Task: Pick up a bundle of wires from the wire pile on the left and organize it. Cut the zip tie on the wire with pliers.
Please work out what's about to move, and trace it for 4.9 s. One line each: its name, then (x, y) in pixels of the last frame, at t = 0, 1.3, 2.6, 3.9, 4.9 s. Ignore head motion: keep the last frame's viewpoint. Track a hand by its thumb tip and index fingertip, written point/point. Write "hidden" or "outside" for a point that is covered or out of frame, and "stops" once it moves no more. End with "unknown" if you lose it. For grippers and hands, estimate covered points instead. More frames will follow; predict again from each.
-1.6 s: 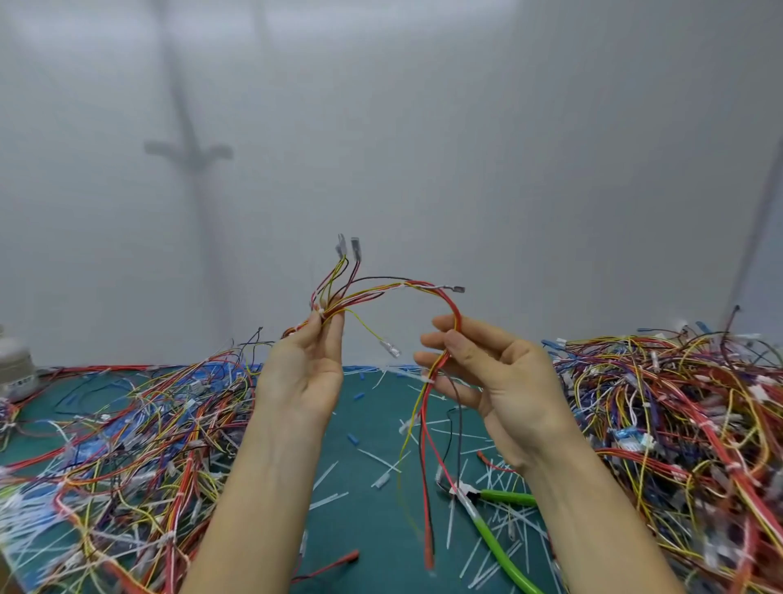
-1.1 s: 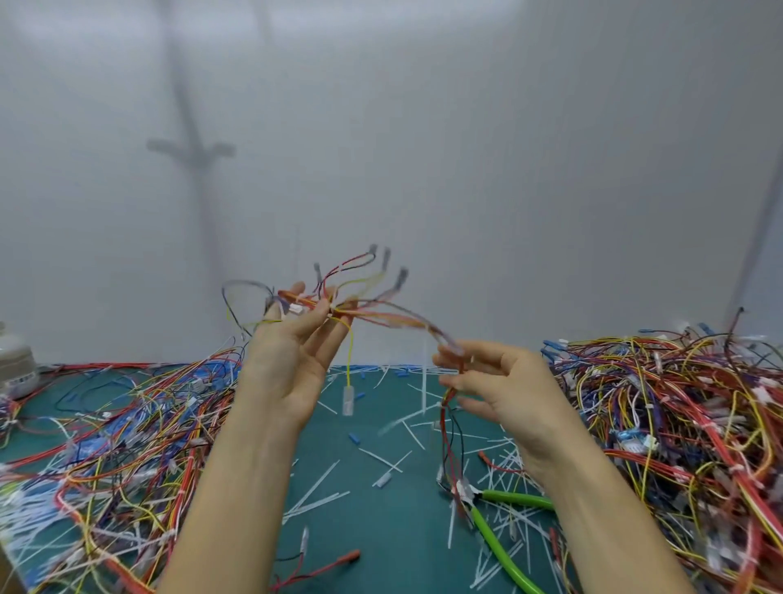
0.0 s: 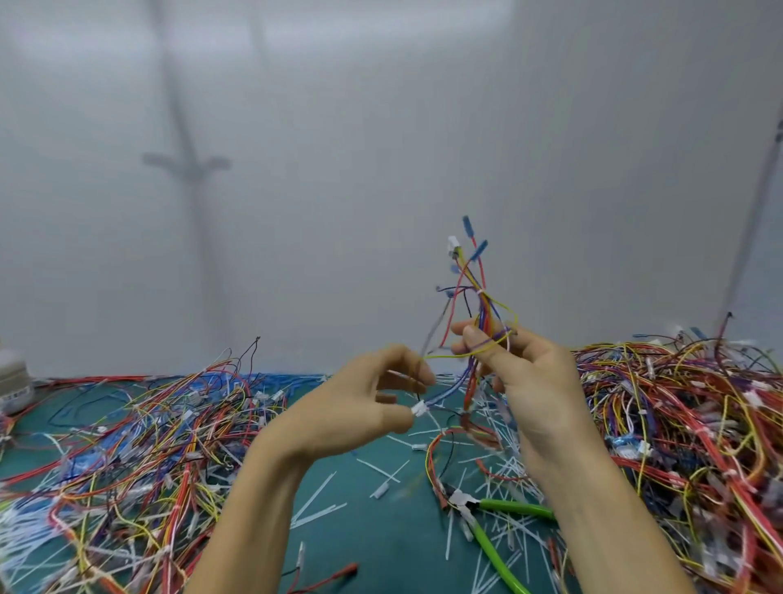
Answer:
multicolored wire bundle: (481, 337) (353, 347) (325, 371) (353, 370) (380, 375)
green-handled cutting pliers: (483, 516) (483, 516) (456, 368) (464, 392) (429, 345)
left hand: (405, 420)/(441, 384) (352, 311)/(336, 295) (337, 308)/(347, 308) (374, 309)/(373, 305) (408, 323)/(413, 306)
right hand: (462, 328)/(456, 333) (453, 377)/(439, 373) (455, 369)/(469, 364) (442, 381)/(433, 367) (434, 336)/(425, 380)

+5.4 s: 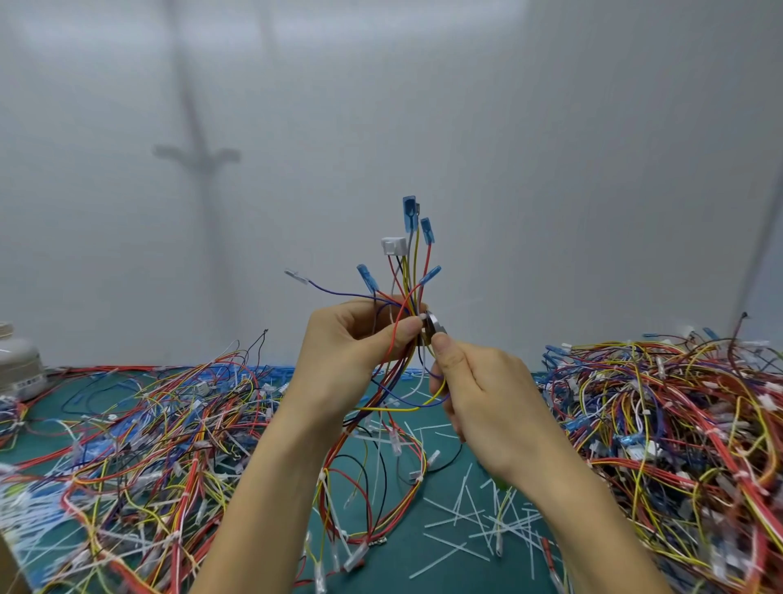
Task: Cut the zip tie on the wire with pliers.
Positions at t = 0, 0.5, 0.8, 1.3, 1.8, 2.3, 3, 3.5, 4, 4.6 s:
multicolored wire bundle: (391, 371) (395, 374) (389, 375) (393, 365) (448, 373) (414, 362) (386, 374) (398, 367) (379, 365) (380, 368)
green-handled cutting pliers: (440, 339) (444, 342) (444, 340) (495, 359) (519, 349) (511, 341) (476, 357) (497, 355) (487, 348) (445, 342)
left hand: (422, 320)/(428, 310) (424, 322)/(432, 315) (417, 318)/(420, 310) (400, 305)/(408, 290) (433, 420)/(429, 299) (443, 397)/(422, 302) (397, 355)/(392, 327) (421, 349)/(413, 316) (407, 320)/(394, 300) (419, 327)/(406, 299)
right hand: (437, 324)/(439, 384) (436, 329)/(430, 358) (435, 329)/(432, 360) (446, 345)/(437, 348) (482, 313)/(466, 304) (474, 333)/(459, 300) (403, 353)/(434, 356) (441, 351)/(447, 352) (450, 319)/(458, 358) (447, 345)/(445, 371)

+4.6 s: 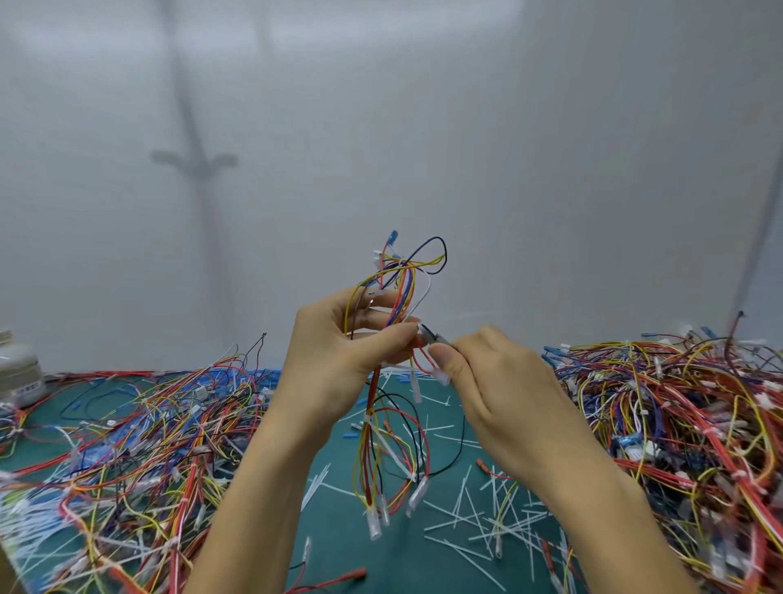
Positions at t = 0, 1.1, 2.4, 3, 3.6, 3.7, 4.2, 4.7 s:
multicolored wire bundle: (377, 371) (388, 375) (391, 371) (407, 370) (450, 363) (453, 363) (422, 370) (385, 372)
green-handled cutting pliers: (440, 344) (444, 345) (497, 342) (482, 351) (527, 339) (529, 339) (494, 343) (482, 347)
left hand: (415, 330)/(402, 302) (419, 330)/(407, 315) (390, 322)/(399, 308) (415, 333)/(431, 313) (386, 375)/(393, 347) (377, 352)/(381, 335) (420, 318)/(428, 332) (397, 299)/(406, 309)
right hand: (443, 347)/(442, 373) (444, 343)/(452, 386) (442, 327)/(451, 339) (419, 348)/(434, 359) (475, 324)/(476, 325) (475, 325)/(476, 327) (438, 335)/(446, 340) (439, 326)/(454, 343)

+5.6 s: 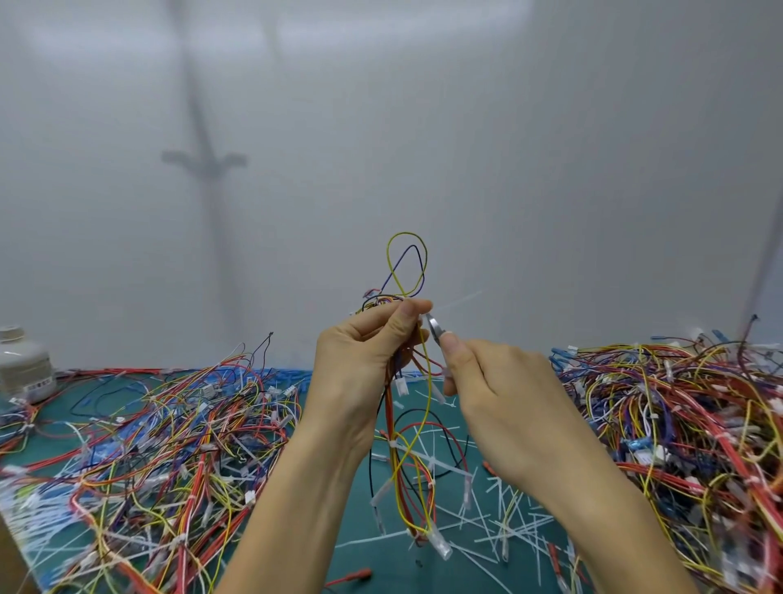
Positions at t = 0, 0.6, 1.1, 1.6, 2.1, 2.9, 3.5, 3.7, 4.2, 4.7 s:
multicolored wire bundle: (394, 380) (394, 382) (392, 386) (391, 388) (376, 378) (405, 371) (438, 375) (429, 372) (415, 359) (408, 346)
green-handled cutting pliers: (440, 337) (442, 338) (442, 342) (440, 345) (490, 363) (487, 362) (518, 346) (513, 349) (521, 348) (455, 317)
left hand: (423, 302)/(436, 300) (424, 307)/(438, 305) (427, 310)/(440, 313) (426, 311)/(438, 315) (382, 301)/(398, 318) (406, 336)/(402, 302) (463, 347)/(461, 343) (432, 343)/(451, 342) (422, 330)/(433, 320) (408, 321)/(412, 310)
right hand: (446, 327)/(446, 384) (444, 324)/(442, 380) (444, 325)/(457, 394) (442, 329)/(458, 401) (434, 332)/(443, 377) (426, 352)/(432, 334) (459, 328)/(475, 326) (455, 332)/(470, 329) (473, 332)/(478, 325) (471, 300)/(461, 362)

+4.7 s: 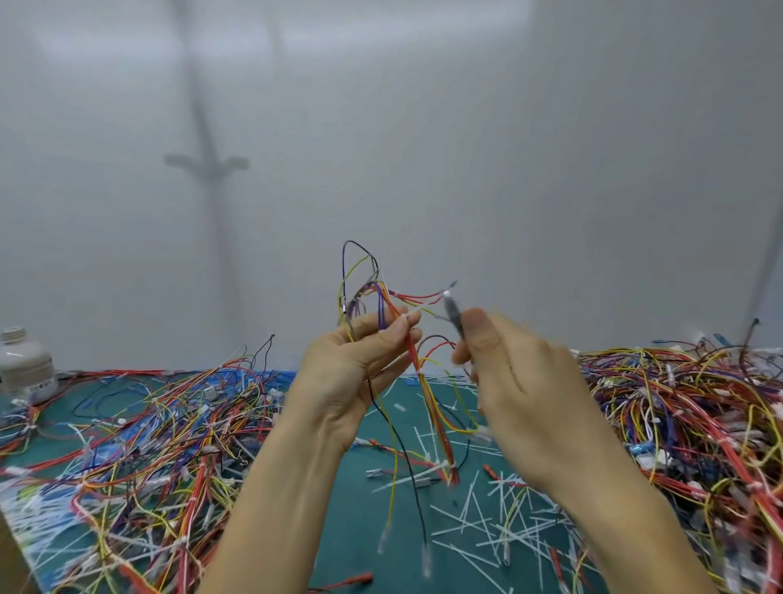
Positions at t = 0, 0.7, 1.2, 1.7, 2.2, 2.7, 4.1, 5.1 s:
multicolored wire bundle: (410, 349) (423, 350) (425, 353) (431, 352) (429, 355) (399, 352) (392, 329) (417, 323)
green-handled cutting pliers: (458, 321) (446, 343) (446, 343) (449, 340) (452, 351) (493, 356) (497, 373) (444, 342)
left hand: (410, 324)/(414, 313) (427, 328)/(436, 309) (434, 324)/(442, 306) (438, 320)/(443, 306) (437, 325)/(442, 309) (404, 322)/(404, 298) (404, 321)/(383, 249) (435, 329)/(408, 254)
right hand: (474, 304)/(463, 366) (460, 326)/(447, 382) (453, 323)/(452, 385) (462, 321)/(452, 379) (458, 319)/(457, 396) (440, 320)/(446, 373) (490, 302)/(460, 364) (448, 329)/(453, 395)

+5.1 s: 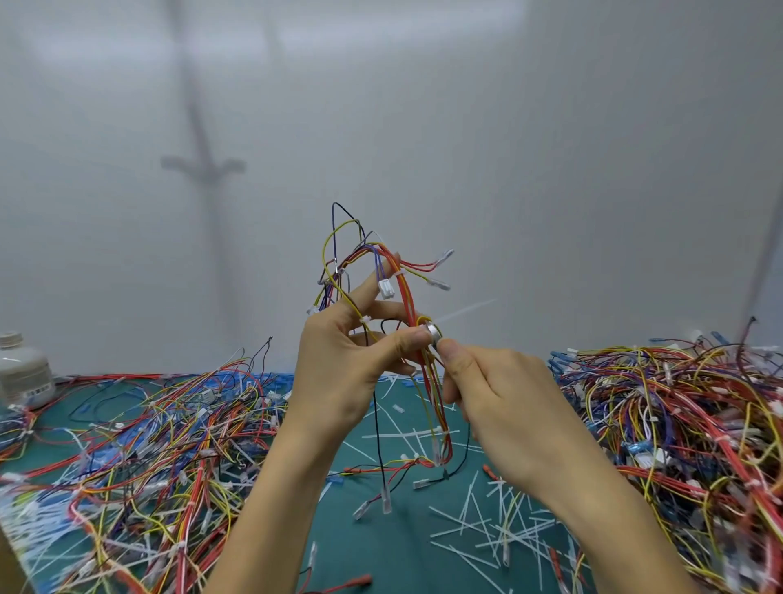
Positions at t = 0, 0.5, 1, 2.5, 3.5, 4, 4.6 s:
multicolored wire bundle: (414, 325) (416, 325) (398, 349) (429, 405) (415, 387) (427, 386) (431, 387)
green-handled cutting pliers: (440, 343) (441, 341) (486, 353) (484, 361) (481, 376) (444, 352) (445, 346)
left hand: (431, 330)/(404, 255) (435, 330)/(415, 261) (386, 330)/(383, 307) (459, 355)/(434, 374) (409, 330)/(418, 322) (424, 332)/(431, 324) (428, 332)/(435, 328)
right hand: (444, 330)/(450, 396) (443, 333)/(452, 406) (446, 323)/(446, 374) (452, 362)/(430, 364) (455, 325)/(445, 382) (451, 332)/(449, 401) (448, 330)/(452, 401)

